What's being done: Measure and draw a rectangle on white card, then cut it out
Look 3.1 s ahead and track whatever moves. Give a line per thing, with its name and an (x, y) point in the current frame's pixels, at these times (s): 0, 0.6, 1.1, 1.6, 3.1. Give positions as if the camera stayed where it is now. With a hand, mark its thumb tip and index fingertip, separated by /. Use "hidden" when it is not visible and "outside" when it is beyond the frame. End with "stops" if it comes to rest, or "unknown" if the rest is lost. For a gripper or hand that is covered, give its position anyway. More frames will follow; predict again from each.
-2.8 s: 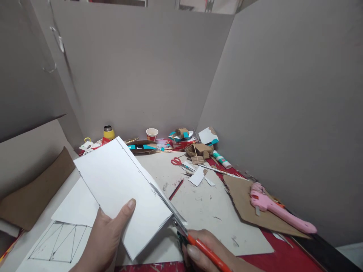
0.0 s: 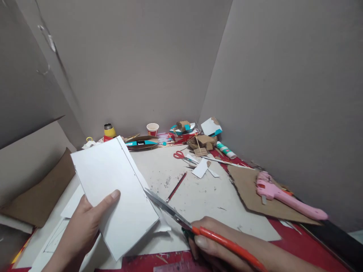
white card rectangle: (115, 193) (135, 202) (139, 206) (142, 207) (149, 209)
left hand: (120, 190)/(114, 178) (137, 195)/(129, 186) (140, 202)/(132, 190) (143, 204)/(138, 193) (143, 202)/(138, 193)
right hand: (198, 235)/(211, 266) (196, 227)/(197, 256) (198, 233)/(206, 257) (194, 233)/(203, 254) (186, 255)/(178, 246)

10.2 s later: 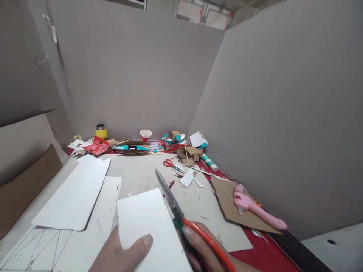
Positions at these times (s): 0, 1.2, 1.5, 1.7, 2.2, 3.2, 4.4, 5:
white card rectangle: (150, 234) (152, 262) (168, 190) (149, 213) (141, 213) (112, 176) (119, 174) (116, 173)
large scissors with orange and green handles: (180, 218) (195, 210) (222, 193) (208, 203) (192, 205) (186, 206) (180, 210) (179, 210)
left hand: (145, 228)/(141, 212) (146, 229)/(140, 224) (156, 229)/(150, 227) (166, 230)/(165, 263) (169, 232)/(171, 262) (158, 175)/(167, 189) (157, 178)/(172, 192) (149, 178)/(171, 185)
right hand: (183, 226)/(185, 259) (186, 230)/(190, 247) (202, 189)/(195, 197) (191, 208)/(187, 218) (178, 223)/(179, 231) (192, 245)/(182, 231) (181, 225)/(173, 226) (181, 228)/(173, 229)

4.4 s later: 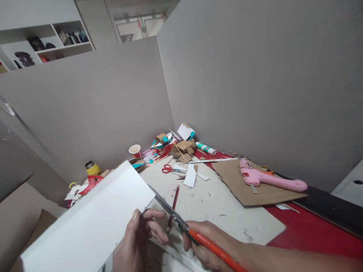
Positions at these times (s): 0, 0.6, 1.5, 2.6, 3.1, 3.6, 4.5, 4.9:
white card rectangle: (95, 225) (95, 224) (96, 223) (98, 226) (160, 209) (159, 208) (112, 197) (114, 197)
large scissors with orange and green handles: (186, 228) (185, 229) (187, 227) (189, 218) (214, 180) (204, 202) (191, 217) (189, 225)
left hand: (141, 207)/(163, 215) (136, 209)/(159, 207) (138, 209)/(160, 207) (141, 208)/(163, 210) unknown
right hand: (188, 250)/(188, 251) (190, 254)/(190, 255) (193, 247)/(195, 253) (193, 238)/(189, 243) (194, 198)/(193, 191) (191, 226)/(192, 220) (196, 237)/(192, 234) (191, 250)/(198, 247)

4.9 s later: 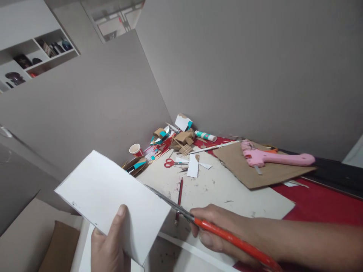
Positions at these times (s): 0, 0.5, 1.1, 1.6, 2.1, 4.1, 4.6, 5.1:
white card rectangle: (115, 202) (116, 203) (117, 204) (118, 206) (125, 208) (132, 209) (136, 208) (137, 207)
large scissors with orange and green handles: (192, 219) (193, 221) (193, 221) (191, 221) (188, 222) hidden (187, 223) (187, 204)
left hand: (124, 203)/(120, 199) (126, 206)/(121, 200) (126, 207)/(122, 202) (125, 204)/(122, 199) (127, 206)/(126, 203) (132, 208)/(132, 199) (133, 207)/(134, 199) (136, 204)/(136, 198)
right hand: (194, 244)/(203, 239) (199, 242)/(212, 242) (200, 240)/(216, 244) (199, 238)/(214, 241) (193, 235)/(212, 240) unknown

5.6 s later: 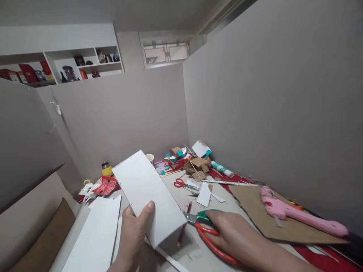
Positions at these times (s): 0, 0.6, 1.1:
white card rectangle: (149, 198) (178, 220) (151, 202)
large scissors with orange and green handles: (196, 221) (212, 212) (212, 212)
left hand: (153, 200)/(150, 197) (176, 214)/(177, 218) (150, 198)/(149, 198)
right hand: (204, 227)/(210, 231) (201, 236)/(207, 247) (204, 269)/(208, 264)

